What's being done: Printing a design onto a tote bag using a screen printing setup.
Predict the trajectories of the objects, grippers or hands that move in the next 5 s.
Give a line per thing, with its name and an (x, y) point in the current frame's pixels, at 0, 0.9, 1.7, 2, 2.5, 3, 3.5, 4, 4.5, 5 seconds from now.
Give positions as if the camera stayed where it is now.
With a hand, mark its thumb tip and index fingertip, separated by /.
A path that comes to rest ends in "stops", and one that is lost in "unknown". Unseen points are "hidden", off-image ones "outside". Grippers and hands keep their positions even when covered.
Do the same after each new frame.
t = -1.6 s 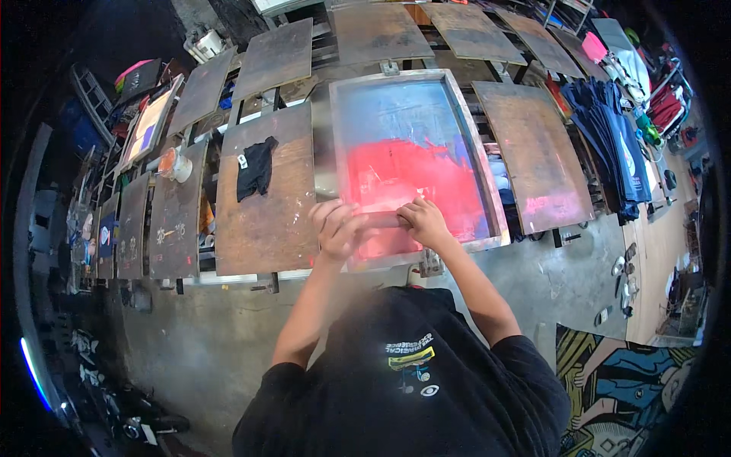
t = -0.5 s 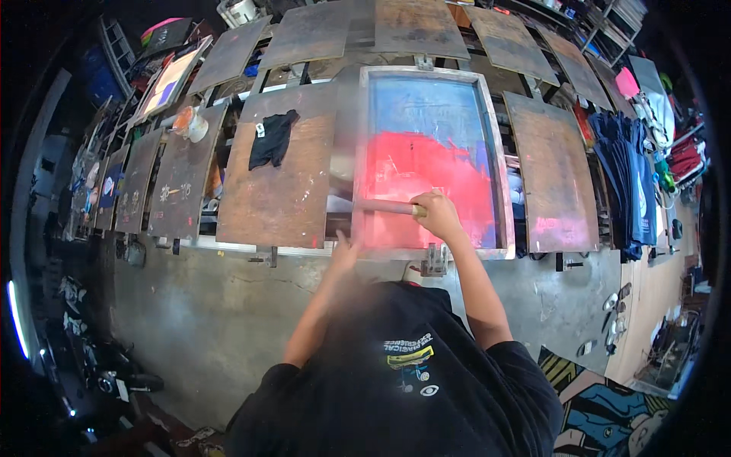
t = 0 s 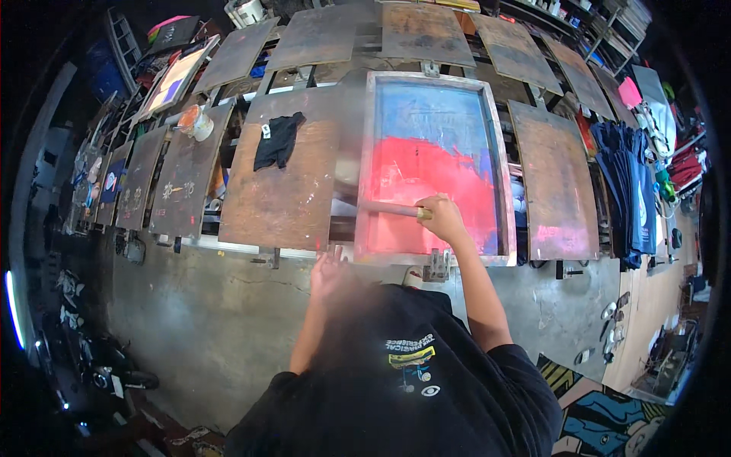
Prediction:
wooden squeegee: (396, 209) (404, 206) (401, 204) (399, 204) (400, 203) (398, 204) (394, 209) (401, 243) (395, 195) (398, 226)
left hand: (325, 254)/(326, 246) (318, 254)/(326, 257) (313, 258)/(307, 268) (315, 255)/(308, 266) (325, 243)/(313, 248) (323, 227)/(323, 223) (349, 211)/(346, 211) (386, 251)/(384, 234) (384, 207)/(381, 194) (383, 235)/(378, 222)
right hand: (422, 220)/(420, 208) (426, 218)/(425, 204) (424, 215)/(424, 204) (423, 214)/(421, 205) (424, 214)/(424, 204) (423, 215)/(422, 204) (421, 217)/(421, 209) (422, 247)/(423, 242) (415, 206)/(420, 197) (419, 235)/(421, 226)

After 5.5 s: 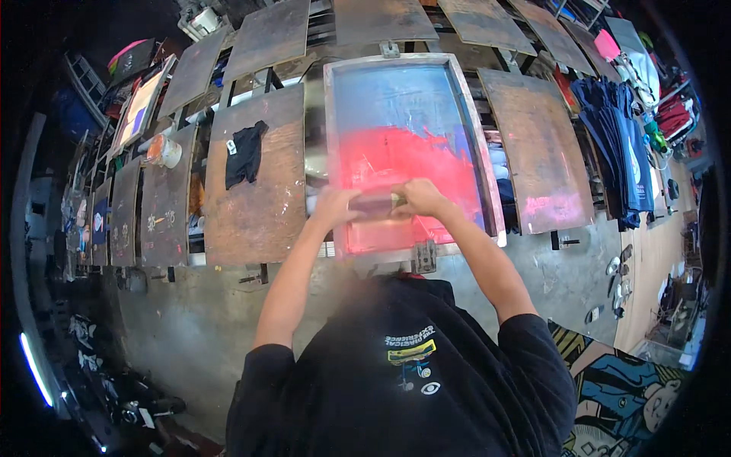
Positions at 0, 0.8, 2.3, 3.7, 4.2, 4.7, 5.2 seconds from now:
wooden squeegee: (372, 203) (374, 192) (377, 225) (384, 196) (382, 221) (382, 170) (361, 193)
left hand: (362, 215)/(360, 193) (370, 208)/(357, 193) (360, 233)/(363, 211) (364, 216)/(366, 201) (359, 238)/(359, 219) (349, 238)/(348, 230) (353, 242)/(356, 234)
right hand: (396, 216)/(396, 197) (398, 202)/(398, 185) (396, 227)/(401, 218) (406, 204)/(409, 202) (409, 225)/(410, 218) (389, 193)/(400, 190) (349, 216)/(357, 202)

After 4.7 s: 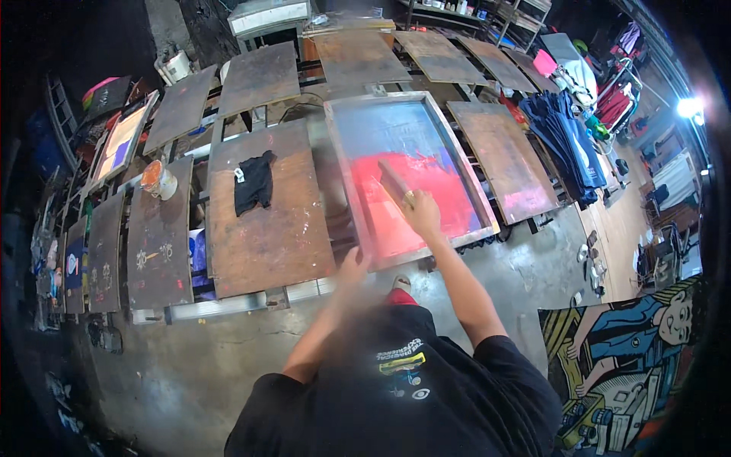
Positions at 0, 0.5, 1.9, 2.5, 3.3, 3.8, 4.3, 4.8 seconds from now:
wooden squeegee: (395, 185) (374, 210) stops
left hand: (366, 254)/(362, 248) (369, 257)/(369, 251) (347, 258)/(345, 259) (345, 255)/(341, 256) (347, 256)/(350, 259) (347, 258)/(351, 261) (346, 260)/(352, 263) (335, 245)/(341, 258)
right hand: (404, 203)/(412, 200) (365, 232)/(371, 218) (487, 220)/(485, 215) (492, 222)/(483, 219) (495, 218)/(489, 220) (495, 216)/(490, 223) (495, 213)/(491, 224) (483, 204)/(480, 209)

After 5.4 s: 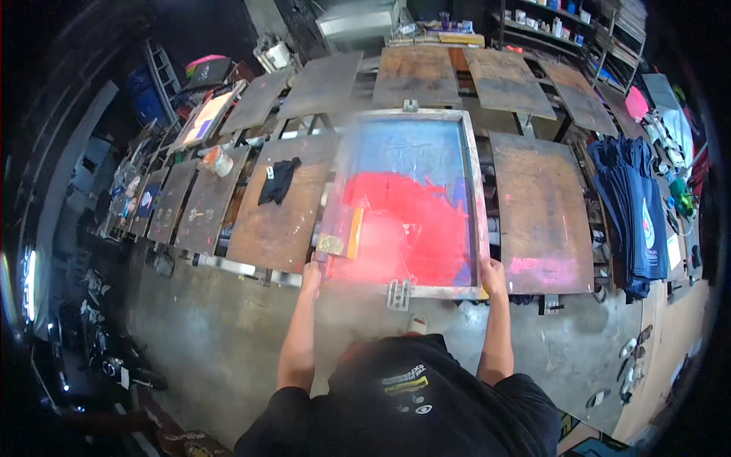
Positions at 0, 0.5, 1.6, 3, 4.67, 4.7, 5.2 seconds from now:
screen printing frame with red ink: (405, 199) (375, 181) (182, 260) (148, 252) (198, 202) stops
left hand: (314, 256)/(325, 265) (284, 266)/(294, 268) (183, 349)/(195, 349) (138, 311)/(146, 312) (162, 232)/(171, 239) (161, 231)/(172, 237) (168, 235)/(177, 242)
right hand: (482, 254)/(477, 265) (454, 257)/(459, 261) (226, 264)/(236, 262) (161, 258)/(167, 260) (192, 235)/(200, 242) (191, 235)/(200, 242) (184, 237)/(195, 242)

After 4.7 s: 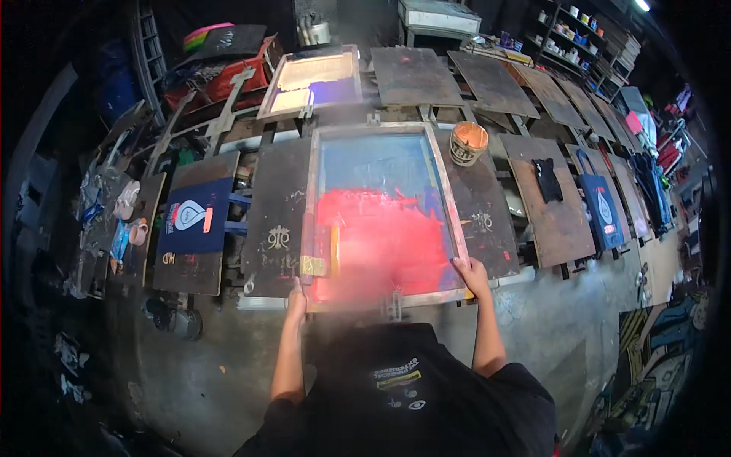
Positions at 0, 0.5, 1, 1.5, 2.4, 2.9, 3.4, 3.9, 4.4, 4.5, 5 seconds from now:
left hand: (294, 279)/(310, 285) (298, 282)/(308, 290) (292, 277)/(303, 283) (438, 308)/(436, 302) (562, 293)/(559, 296) (587, 274)/(585, 277) (604, 263)/(602, 266) (590, 241)/(583, 240) (578, 231)/(573, 230) (579, 233)/(574, 233) (597, 230)/(595, 229)
right hand: (455, 262)/(461, 268) (450, 269)/(466, 271) (453, 285)/(466, 274) (526, 350)/(529, 346) (567, 335)/(568, 333) (593, 306)/(592, 305) (616, 290)/(614, 288) (629, 263)/(627, 262) (625, 237)/(624, 236) (621, 236)/(621, 235) (612, 236)/(613, 237)

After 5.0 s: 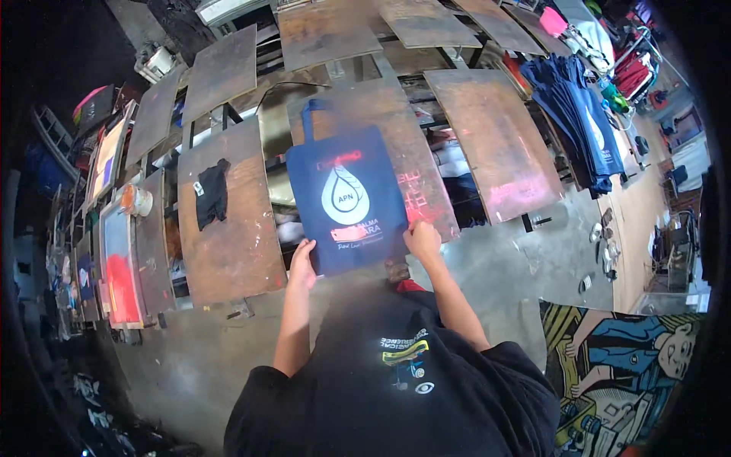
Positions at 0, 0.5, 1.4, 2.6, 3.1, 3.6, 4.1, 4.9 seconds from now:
navy tote bag with drop logo: (347, 200) (357, 187) (342, 304) (247, 447) (184, 406) (146, 381) (137, 405) (118, 394)
left hand: (315, 242)/(318, 238) (321, 233)/(335, 220) (298, 355)/(303, 337) outside/(238, 450) (199, 443)/(192, 429) (158, 416)/(154, 404) (143, 422)/(138, 413) (127, 415)/(127, 415)
right hand: (409, 232)/(413, 232) (410, 225)/(410, 228) (372, 257)/(358, 245) (244, 405)/(243, 408) (180, 387)/(180, 385) (148, 372)/(147, 370) (136, 377)/(136, 381) (110, 365)/(111, 366)

